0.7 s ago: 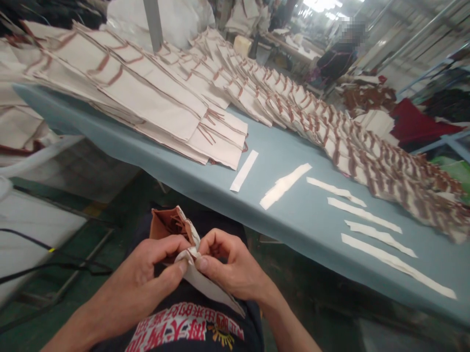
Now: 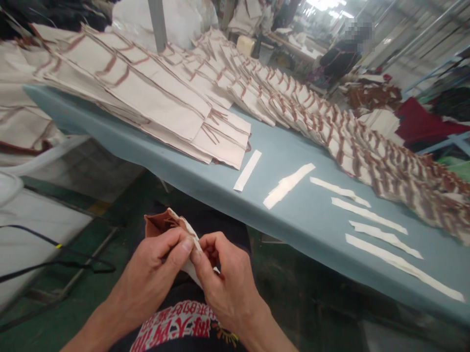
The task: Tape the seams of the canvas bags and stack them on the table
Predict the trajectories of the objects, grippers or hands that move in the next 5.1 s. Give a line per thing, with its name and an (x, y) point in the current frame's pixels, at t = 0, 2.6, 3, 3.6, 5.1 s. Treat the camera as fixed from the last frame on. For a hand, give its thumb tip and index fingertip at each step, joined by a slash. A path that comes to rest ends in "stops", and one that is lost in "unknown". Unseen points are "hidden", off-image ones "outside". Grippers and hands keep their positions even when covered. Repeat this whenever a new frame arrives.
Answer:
cream canvas bag with brown lining: (180, 240) (229, 264) (222, 268) (207, 275) (192, 262)
white tape strip: (248, 170) (244, 218) (231, 235) (210, 241) (218, 261)
left hand: (190, 237)/(185, 266) (250, 238)/(249, 225) (230, 222)/(234, 225) (234, 255)/(230, 283) (188, 256)/(179, 276)
right hand: (189, 248)/(193, 255) (264, 214)/(242, 217) (254, 251)/(239, 255) (209, 242)/(205, 253) (220, 251)/(215, 271)

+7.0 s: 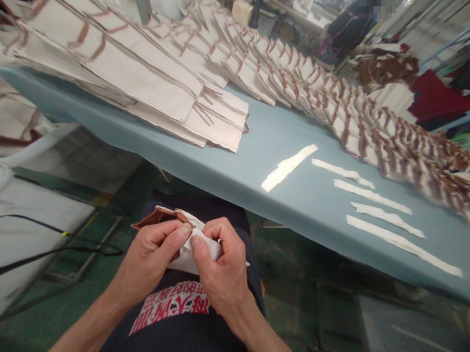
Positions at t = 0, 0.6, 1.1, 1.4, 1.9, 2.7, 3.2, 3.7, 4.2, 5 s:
cream canvas bag with brown lining: (184, 248) (185, 250) (189, 257) (192, 263) (188, 250) (192, 266) (199, 276) (196, 275) (199, 277) (200, 276)
white tape strip: (207, 244) (206, 243) (205, 239) (199, 245) (202, 253) (217, 255) (224, 277) (219, 269) (215, 272) (228, 284)
left hand: (194, 231)/(184, 255) (195, 229)/(183, 256) (193, 242)/(192, 249) (193, 239)/(195, 252) (186, 246)/(198, 253) (194, 227)/(202, 243) (201, 234)/(213, 250) (195, 228)/(203, 241) (190, 234)/(213, 235) (186, 223)/(200, 239)
right hand: (196, 235)/(205, 250) (194, 235)/(205, 248) (193, 233)/(204, 245) (193, 235)/(203, 244) (199, 237)/(201, 244) (208, 222)/(209, 208) (207, 235)/(229, 238) (208, 233)/(231, 238) (199, 241)/(228, 241) (194, 264)/(227, 250)

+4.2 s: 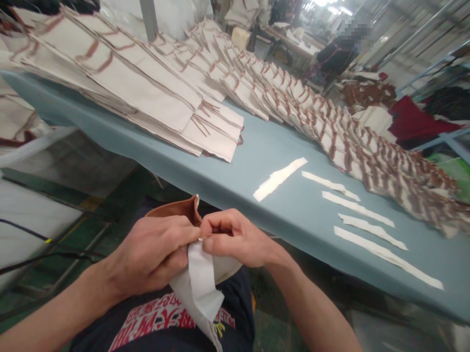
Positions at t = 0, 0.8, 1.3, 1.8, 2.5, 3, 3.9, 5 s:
cream canvas bag with brown lining: (187, 284) (187, 281) (180, 288) (187, 286) (182, 286) (182, 287) (190, 281) (173, 286)
white tape strip: (203, 279) (213, 289) (205, 314) (211, 308) (208, 306) (210, 307) (213, 295) (200, 296)
left hand: (181, 241)/(203, 242) (177, 229)/(190, 245) (184, 252)/(165, 274) (190, 242)/(159, 269) (187, 252)/(156, 264) (185, 248)/(164, 259) (214, 234)/(177, 261) (194, 243)/(169, 273)
right hand: (188, 246)/(216, 248) (181, 267)/(215, 256) (177, 285)/(210, 275) (197, 263)/(212, 276) (205, 258)/(199, 268) (203, 260)/(195, 274) (196, 253)/(200, 263) (164, 269)/(192, 260)

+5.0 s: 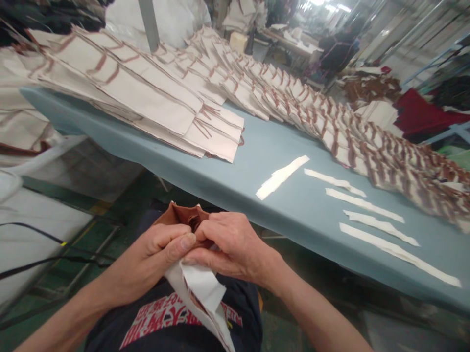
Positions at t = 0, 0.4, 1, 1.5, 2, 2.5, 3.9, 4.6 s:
cream canvas bag with brown lining: (181, 278) (179, 276) (186, 280) (191, 288) (192, 264) (185, 254) (182, 261) (193, 266)
white tape strip: (206, 286) (196, 282) (193, 298) (197, 281) (190, 243) (190, 233) (200, 263) (206, 260)
left hand: (199, 237)/(176, 266) (197, 237)/(168, 262) (192, 265)/(161, 284) (192, 243)/(178, 279) (182, 219)/(175, 250) (189, 217)/(179, 244) (193, 239)/(170, 256) (200, 244)/(172, 262)
right hand: (172, 261)/(198, 254) (191, 239)/(207, 257) (179, 259)/(192, 267) (189, 237)/(196, 238) (184, 242)/(208, 260) (188, 222)/(205, 250) (201, 273)/(210, 293) (208, 258)/(216, 251)

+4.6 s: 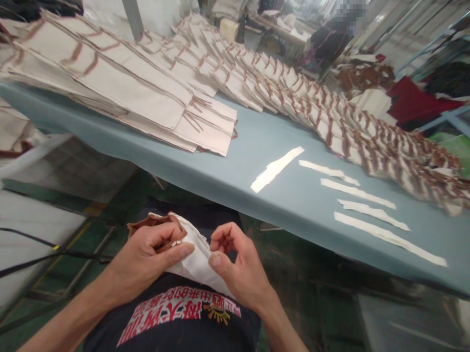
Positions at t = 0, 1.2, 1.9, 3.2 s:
cream canvas bag with brown lining: (185, 262) (162, 235) (167, 239) (175, 265)
white tape strip: (198, 256) (194, 279) (194, 277) (197, 269)
left hand: (191, 240)/(163, 260) (198, 246)/(178, 264) (188, 262)/(171, 273) (178, 241)/(182, 265)
right hand: (200, 253)/(210, 246) (168, 282)/(171, 273) (170, 289)/(170, 279) (176, 252)/(196, 261)

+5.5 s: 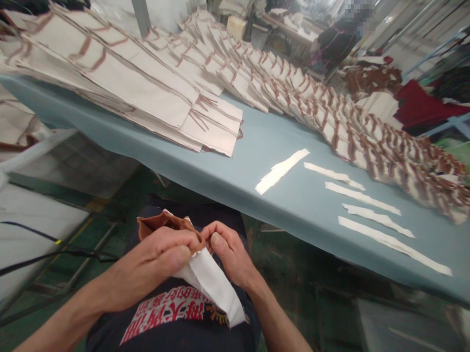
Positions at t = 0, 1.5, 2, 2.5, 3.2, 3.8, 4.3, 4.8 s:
cream canvas bag with brown lining: (187, 266) (218, 276) (218, 282) (211, 283) (205, 280) (204, 280) (199, 258) (194, 240)
white tape strip: (217, 286) (197, 316) (190, 327) hidden hidden hidden (199, 319) (184, 298)
right hand: (207, 232)/(200, 245) (232, 218)/(231, 224) (249, 229)/(249, 243) (258, 229)/(261, 245) (239, 220)/(246, 233) (226, 220)/(234, 232) (231, 209)/(233, 222) (227, 198)/(234, 211)

